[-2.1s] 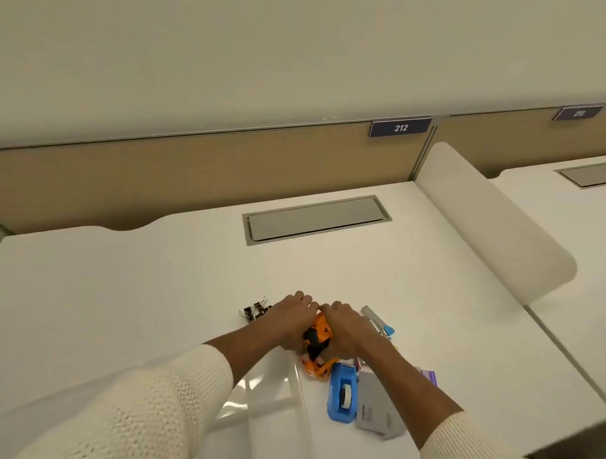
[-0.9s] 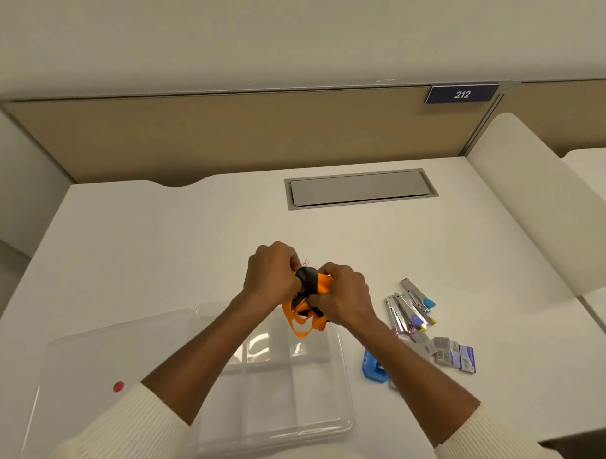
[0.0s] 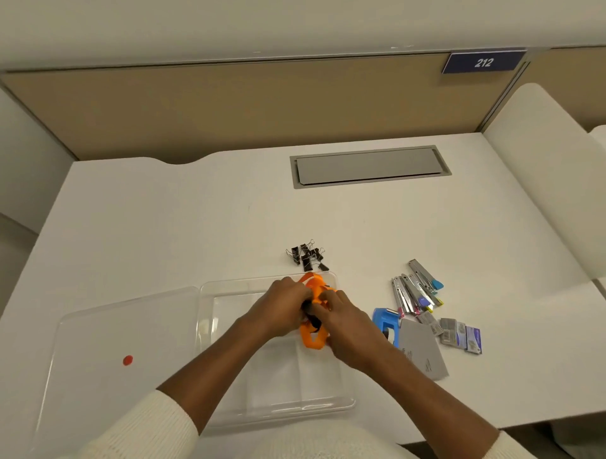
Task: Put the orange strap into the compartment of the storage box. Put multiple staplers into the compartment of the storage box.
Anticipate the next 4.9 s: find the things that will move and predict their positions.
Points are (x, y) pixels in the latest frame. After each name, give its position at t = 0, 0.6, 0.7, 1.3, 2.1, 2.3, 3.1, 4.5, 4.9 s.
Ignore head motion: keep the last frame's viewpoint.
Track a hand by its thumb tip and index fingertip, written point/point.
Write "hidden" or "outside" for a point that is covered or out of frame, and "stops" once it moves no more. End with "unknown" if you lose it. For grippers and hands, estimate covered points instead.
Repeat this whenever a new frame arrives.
blue and yellow stapler pair: (426, 282) (426, 282) (426, 282) (426, 282) (426, 282) (426, 282) (427, 279) (449, 272) (451, 273)
left hand: (306, 309)/(309, 309) (315, 323)/(312, 281) (314, 328)/(312, 280) (310, 321)/(309, 305) (306, 327)/(304, 317) (308, 328)/(310, 315) (429, 292)/(397, 275) (410, 284)/(409, 274) (400, 281)/(402, 272)
right hand: (323, 337)/(305, 303) (318, 319)/(317, 308) (323, 319)/(312, 302) (324, 319)/(320, 300) (331, 316)/(329, 309) (330, 314)/(321, 300) (419, 291)/(432, 263) (436, 268)/(447, 266) (440, 271)/(447, 269)

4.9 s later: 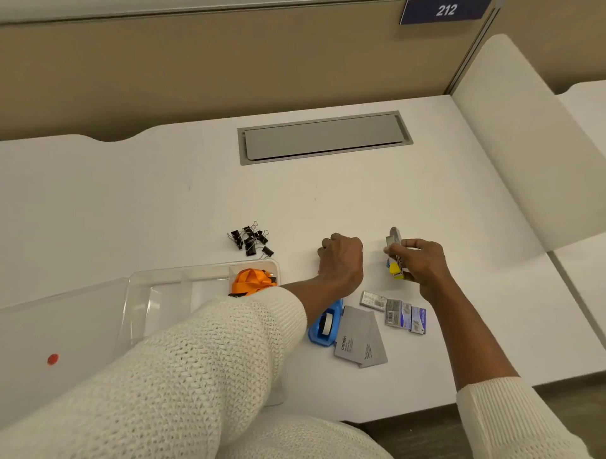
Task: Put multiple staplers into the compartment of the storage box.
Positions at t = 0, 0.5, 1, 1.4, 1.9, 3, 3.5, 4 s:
blue and yellow stapler pair: (395, 254) (391, 243) (244, 282) (185, 302) (184, 311) (181, 306) (181, 308) hidden
purple and pink stapler pair: hidden (345, 240) (188, 270) (127, 320) (136, 327) (153, 318) (158, 319) (170, 304)
left hand: (345, 263)/(349, 253) (340, 257)/(337, 250) (196, 268)/(192, 259) (132, 313)/(127, 308) (140, 319)/(133, 313) (151, 309)/(148, 306) (157, 308)/(154, 307) (168, 299)/(164, 297)
right hand: (385, 252)/(395, 249) (383, 237)/(383, 237) (237, 274)/(242, 275) (176, 302)/(195, 297) (177, 311)/(199, 299) (192, 302)/(194, 289) (194, 311)/(192, 285) (185, 324)/(187, 304)

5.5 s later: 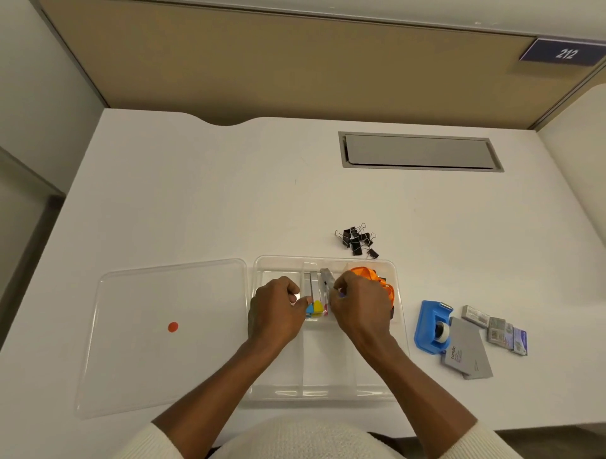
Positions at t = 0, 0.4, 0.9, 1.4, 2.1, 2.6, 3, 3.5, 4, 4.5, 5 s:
left hand: (312, 295)/(298, 293) (311, 300)/(300, 294) (310, 301)/(300, 293) (311, 302)/(301, 295) (310, 301)/(301, 295) (312, 303)/(301, 296) (313, 304)/(300, 296) (312, 314)/(310, 278) (316, 309)/(312, 281) (315, 306)/(312, 290) (316, 304)/(310, 284)
right hand: (335, 288)/(337, 285) (327, 295)/(334, 289) (327, 299)/(337, 283) (323, 308)/(332, 292) (328, 305)/(333, 290) (335, 309)/(338, 276) (348, 333)/(346, 296) (345, 306)/(344, 294) (347, 335)/(343, 307) (344, 324)/(341, 308) (360, 243)/(372, 224)

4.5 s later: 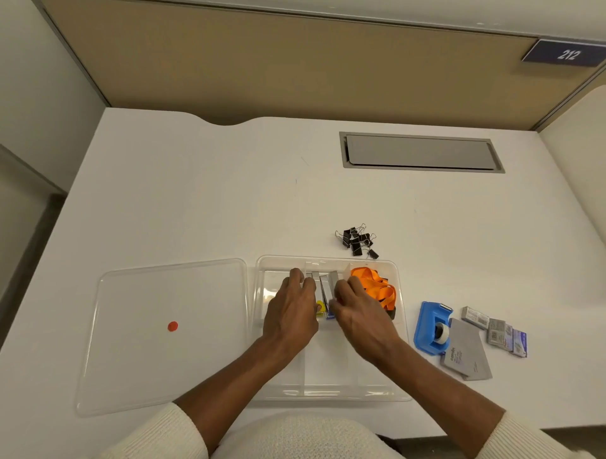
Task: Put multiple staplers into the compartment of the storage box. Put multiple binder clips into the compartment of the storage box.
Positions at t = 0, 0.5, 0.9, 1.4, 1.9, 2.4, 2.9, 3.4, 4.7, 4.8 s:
bunch of black binder clips: (349, 237) (349, 237) (349, 237) (353, 234) (348, 229) (331, 220) (307, 219) (280, 264) (283, 303) (283, 303)
bunch of black binder clips: (365, 243) (365, 243) (363, 240) (370, 232) (382, 230) (378, 237) (374, 233) (319, 251) (285, 284) (285, 284)
left hand: (314, 306)/(311, 290) (315, 304)/(310, 285) (335, 242)/(333, 221) (349, 238)/(359, 222) (348, 233)/(348, 223) (334, 226)/(331, 217) (313, 225)/(306, 215) (286, 269)/(280, 258) (402, 317)/(398, 307) (429, 328)/(426, 309)
right hand: (343, 325)/(340, 308) (360, 244)/(372, 225) (349, 250)/(374, 228) (361, 244)/(366, 231) (375, 242)/(379, 232) (371, 256)/(374, 243) (370, 241)/(371, 238) (312, 265)/(311, 255) (438, 313)/(442, 306) (460, 327)/(471, 326)

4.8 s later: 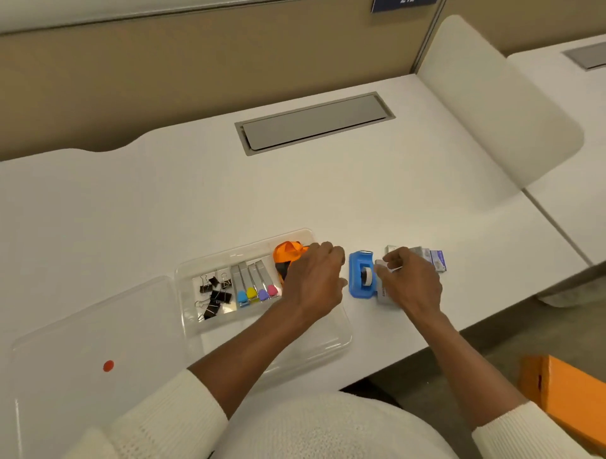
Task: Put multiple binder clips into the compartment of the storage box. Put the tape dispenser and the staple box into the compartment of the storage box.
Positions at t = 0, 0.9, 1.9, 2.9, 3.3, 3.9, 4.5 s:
blue tape dispenser: (362, 274) (376, 287) (277, 335) (278, 335) (279, 334) (282, 334) (275, 320)
grey cards: (383, 288) (399, 276) (312, 310) (305, 318) (298, 314) (305, 318) hidden
left hand: (345, 276)/(339, 260) (371, 301)/(374, 254) (296, 352)/(279, 296) (284, 354)/(276, 316) (290, 348)/(273, 311) (290, 365)/(270, 328) (401, 257)/(390, 246)
right hand: (376, 266)/(385, 261) (387, 287)/(405, 272) (309, 325)/(317, 284) (324, 343)/(320, 320) (308, 345)/(306, 307) (316, 333)/(314, 302) (426, 250)/(458, 259)

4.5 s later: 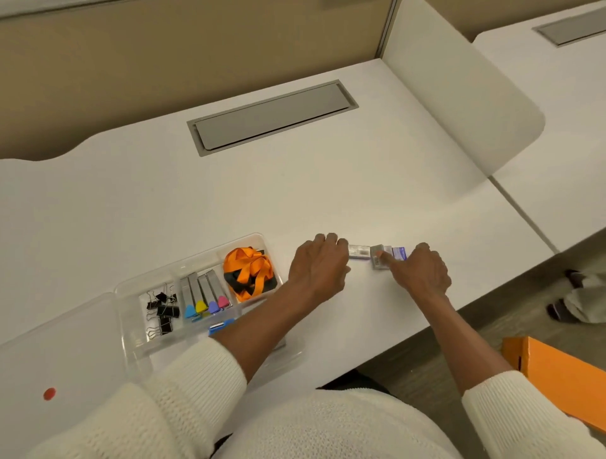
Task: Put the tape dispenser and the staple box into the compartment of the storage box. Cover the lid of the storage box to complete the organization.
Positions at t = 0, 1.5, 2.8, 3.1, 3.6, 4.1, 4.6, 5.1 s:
small staple box: (359, 252) (173, 341) (154, 412) stops
bunch of purple-grey staple boxes: (388, 256) (246, 295) (151, 390) (152, 385) (149, 393) (156, 400) stops
clear lid with red dot: (49, 394) (49, 394) (49, 394) (49, 394) (49, 394) (49, 394) (46, 394) (21, 410)
left hand: (347, 263)/(337, 251) (172, 344)/(166, 339) (123, 404)/(108, 406) (127, 404)/(121, 412) (122, 405)/(123, 405) (65, 410)/(59, 426) outside outside
right hand: (379, 251)/(414, 258) (222, 309)/(239, 289) (142, 394)/(139, 375) (137, 379)/(149, 371) (136, 390)/(139, 369) (110, 381)/(110, 374) (38, 423)/(79, 360) outside/(56, 344)

